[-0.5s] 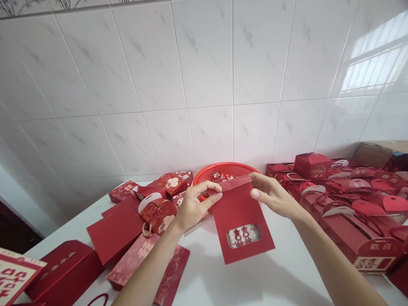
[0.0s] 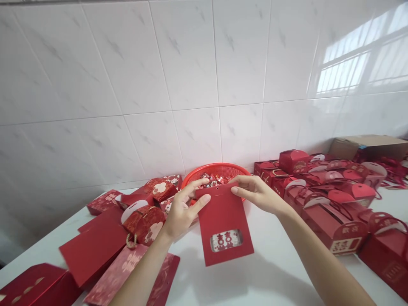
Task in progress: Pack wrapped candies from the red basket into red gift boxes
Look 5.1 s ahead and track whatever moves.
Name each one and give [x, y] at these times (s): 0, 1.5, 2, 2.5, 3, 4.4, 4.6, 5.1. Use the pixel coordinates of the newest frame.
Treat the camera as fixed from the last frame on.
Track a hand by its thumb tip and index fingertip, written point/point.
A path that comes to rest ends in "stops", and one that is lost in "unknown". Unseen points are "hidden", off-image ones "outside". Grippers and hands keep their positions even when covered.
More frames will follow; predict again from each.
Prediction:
cream and red gift box with cartoon couple: [168, 206] [168, 206] [168, 206] [168, 206] [176, 210] [216, 236] [219, 245] [210, 249]
left hand: [209, 195]/[209, 181] [217, 201]/[218, 209] [217, 202]/[218, 212] [210, 200]/[213, 201] [190, 229]/[192, 207] [218, 219]/[218, 196] [217, 229]/[219, 200] [215, 211]/[215, 215]

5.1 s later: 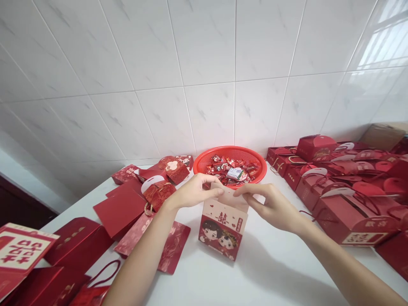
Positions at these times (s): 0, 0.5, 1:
cream and red gift box with cartoon couple: [223, 224] [234, 217] [241, 221]
left hand: [226, 190]/[225, 194] [229, 198]/[216, 204] [233, 189]/[225, 201]
right hand: [247, 194]/[234, 198] [244, 198]/[239, 204] [245, 163]/[237, 164]

